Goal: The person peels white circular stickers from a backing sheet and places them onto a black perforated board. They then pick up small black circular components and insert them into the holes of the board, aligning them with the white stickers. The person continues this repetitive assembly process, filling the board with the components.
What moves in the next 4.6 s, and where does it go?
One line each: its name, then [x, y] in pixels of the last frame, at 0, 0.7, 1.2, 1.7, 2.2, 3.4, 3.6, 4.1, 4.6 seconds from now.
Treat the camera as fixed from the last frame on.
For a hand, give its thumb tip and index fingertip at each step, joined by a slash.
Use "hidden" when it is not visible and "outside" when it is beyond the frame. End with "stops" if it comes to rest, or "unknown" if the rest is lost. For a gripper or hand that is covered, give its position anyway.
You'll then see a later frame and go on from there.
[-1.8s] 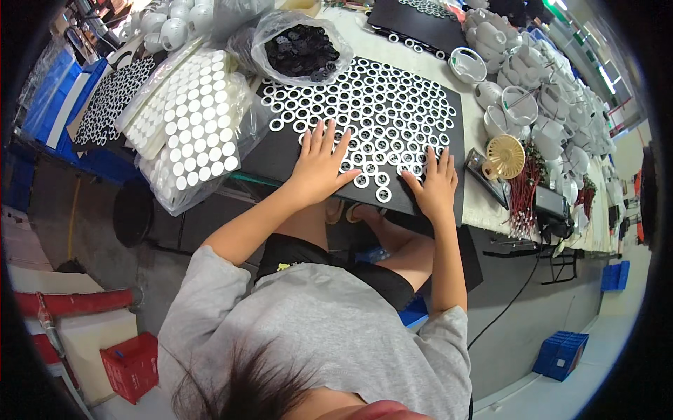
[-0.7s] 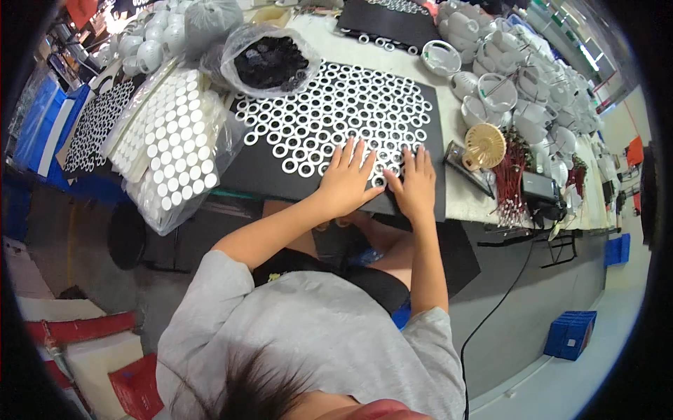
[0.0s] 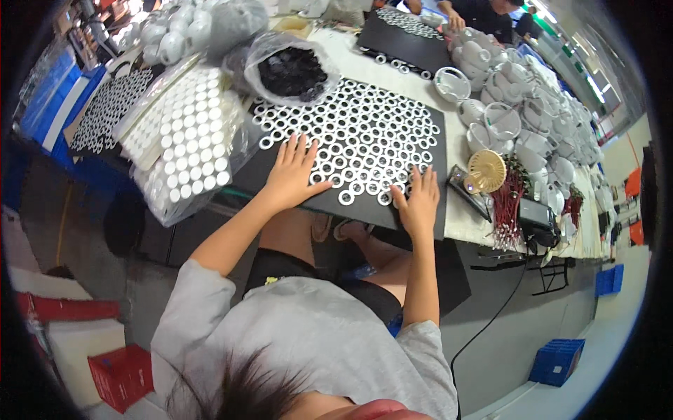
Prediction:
white plastic rings: [357, 139] [348, 139] [348, 142] [345, 141] [343, 138] [344, 134] [345, 133] [346, 131] [354, 129]
left hand: [329, 185]/[313, 141] [300, 155]/[274, 124] [320, 173]/[305, 133] [283, 154]/[257, 125] [302, 163]/[294, 134] [276, 152]/[255, 129] [272, 131]/[255, 115] [270, 127]/[260, 116] [266, 132]/[259, 118]
right hand: [393, 188]/[417, 168] [349, 203]/[376, 169] [344, 203]/[369, 171] [330, 205]/[349, 171] [304, 209]/[325, 168] [257, 196]/[275, 152] [257, 193]/[275, 153] [250, 187]/[263, 151] [237, 181]/[254, 144]

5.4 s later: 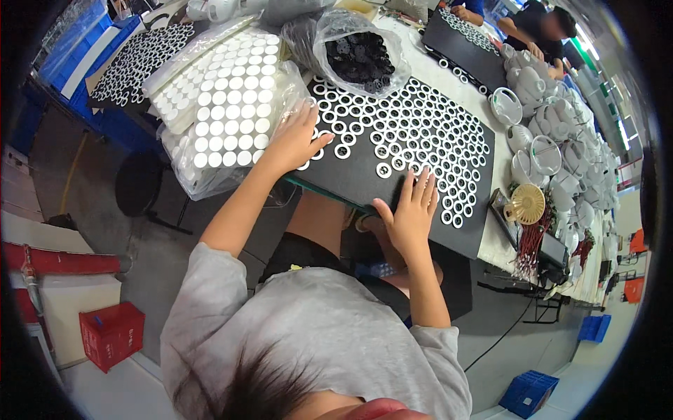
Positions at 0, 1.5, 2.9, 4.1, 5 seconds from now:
white plastic rings: [408, 130] [397, 121] [396, 122] [388, 126] [381, 131]
left hand: [329, 136]/[312, 104] [334, 144]/[316, 109] [338, 165]/[320, 120] unknown
right hand: [373, 200]/[413, 172] [325, 185]/[366, 149] [428, 195]/[454, 175] [343, 187]/[377, 160] [373, 223]/[384, 189]

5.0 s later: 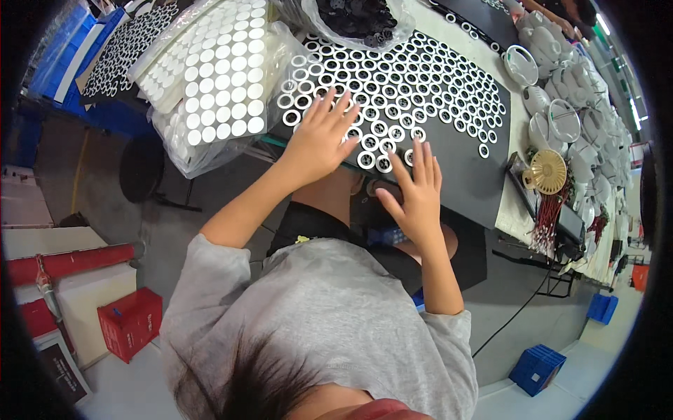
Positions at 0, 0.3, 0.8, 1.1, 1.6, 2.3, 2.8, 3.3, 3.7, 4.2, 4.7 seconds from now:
single white plastic ring: [484, 150] [484, 150] [484, 150] [483, 147] [482, 143] [482, 142] [453, 148] hidden hidden hidden hidden
left hand: [356, 142]/[356, 106] [369, 171]/[370, 127] [363, 157]/[367, 122] [376, 168]/[381, 129] [407, 191]/[412, 153] [407, 190]/[411, 144] [398, 172]/[398, 126] [388, 161]/[383, 117] stops
right hand: [381, 190]/[391, 152] [367, 195]/[377, 151] [455, 166]/[487, 146] unknown

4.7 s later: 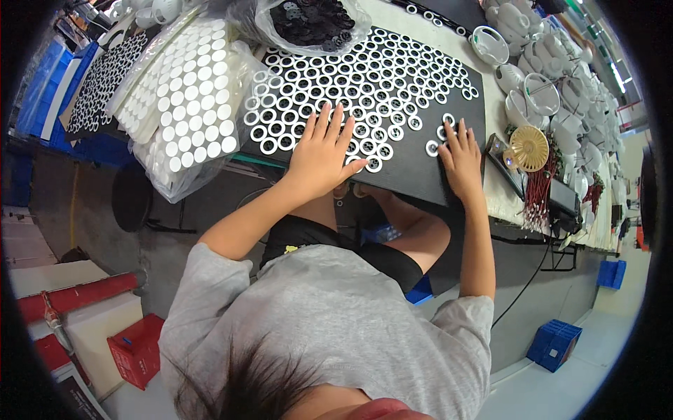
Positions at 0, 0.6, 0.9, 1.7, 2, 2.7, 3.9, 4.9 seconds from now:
right hand: [440, 147]/[447, 123] [381, 169]/[410, 137] [392, 194]/[429, 161] [390, 183]/[419, 151] [388, 173]/[415, 141] [394, 206]/[420, 172] [452, 93]/[465, 81] [418, 140]/[434, 115]

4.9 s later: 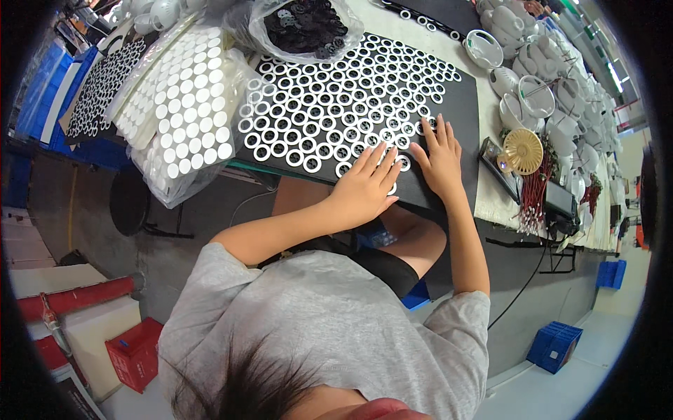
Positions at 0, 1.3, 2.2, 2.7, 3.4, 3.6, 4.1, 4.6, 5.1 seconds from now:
handful of black round components: hidden hidden hidden hidden hidden hidden [320, 26] [338, 14] [456, 131]
right hand: [411, 146]/[427, 121] [423, 142]/[433, 122] [422, 152]/[441, 129] [397, 178]/[425, 141] [330, 61]/[333, 40] [298, 31]/[317, 8] [307, 14]/[313, 7] [331, 18]/[340, 13] [451, 136]/[457, 130]

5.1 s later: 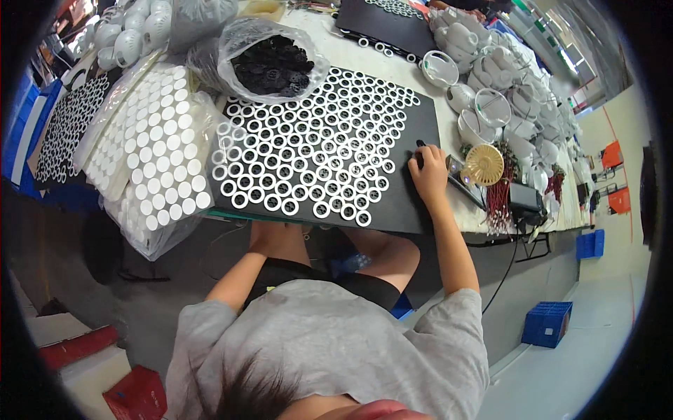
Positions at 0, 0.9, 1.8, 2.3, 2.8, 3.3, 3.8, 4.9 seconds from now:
handful of black round components: [420, 153] [420, 161] [429, 177] [429, 193] [425, 200] [421, 159] [419, 157] [419, 154]
left hand: [294, 217]/[288, 199] [284, 216]/[282, 201] [289, 208]/[286, 190] [289, 203]/[287, 185] [304, 272]/[300, 267] [401, 163]/[413, 155] [403, 168]/[398, 163] [399, 159]/[398, 146]
right hand: [415, 159]/[420, 153] [423, 177]/[426, 168] [425, 180]/[429, 172] [427, 198]/[433, 186] [426, 199]/[432, 190] [429, 172]/[429, 164] [431, 169]/[432, 158] [428, 180]/[433, 175]

